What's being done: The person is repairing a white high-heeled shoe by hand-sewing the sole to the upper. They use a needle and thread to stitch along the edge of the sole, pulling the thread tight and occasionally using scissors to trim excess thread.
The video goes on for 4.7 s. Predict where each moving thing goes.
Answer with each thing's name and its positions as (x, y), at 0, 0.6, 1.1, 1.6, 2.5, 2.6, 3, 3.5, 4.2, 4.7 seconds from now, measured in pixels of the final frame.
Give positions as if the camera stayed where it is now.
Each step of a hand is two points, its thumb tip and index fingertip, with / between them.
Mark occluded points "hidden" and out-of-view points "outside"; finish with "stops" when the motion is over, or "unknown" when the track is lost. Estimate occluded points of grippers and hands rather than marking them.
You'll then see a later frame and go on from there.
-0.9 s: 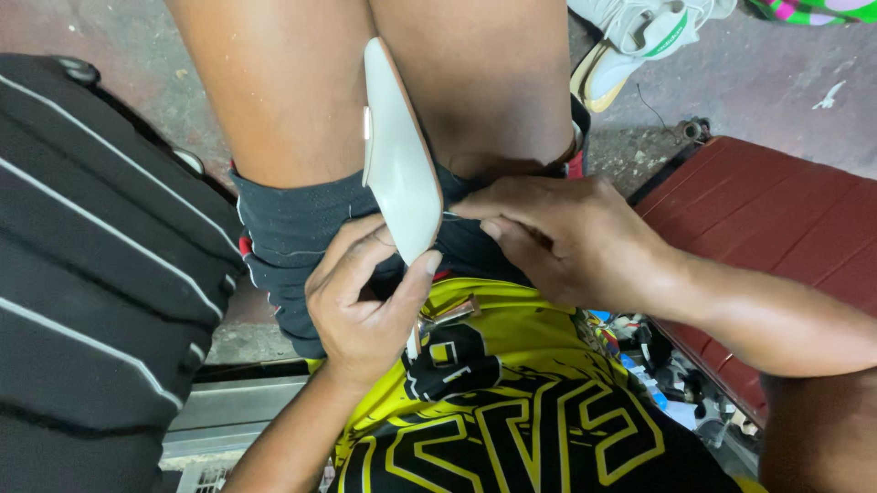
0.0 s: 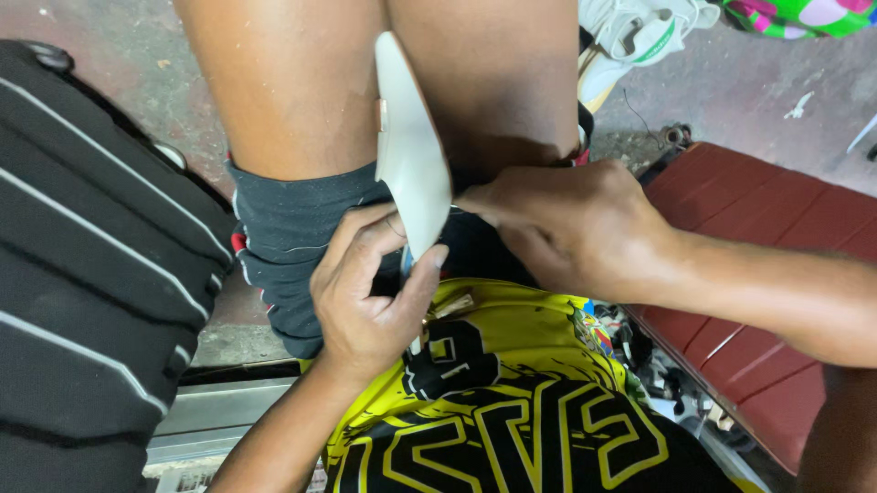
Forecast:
white high-heeled shoe: (415, 178) (410, 189) (407, 185) (404, 186) (399, 187) (399, 186) (396, 186) (396, 184) (406, 185) (430, 174)
metal sewing awl: (462, 208) (464, 221) (457, 216) (452, 216) (445, 215) (445, 217) (443, 214) (438, 215) (453, 220) (478, 200)
left hand: (439, 247)/(414, 211) (433, 236)/(415, 213) (430, 236)/(411, 210) (427, 238)/(410, 208) (421, 238)/(401, 209) (420, 236)/(403, 211) (422, 238)/(402, 212) (419, 236)/(403, 211) (404, 256)/(389, 231) (376, 274)/(347, 237)
right hand: (504, 221)/(470, 203) (498, 233)/(464, 211) (481, 224)/(462, 215) (476, 233)/(455, 233) (464, 232)/(455, 236) (468, 224)/(461, 222) (455, 222)/(446, 228) (459, 222)/(453, 223) (464, 231)/(469, 223) (501, 201)/(483, 194)

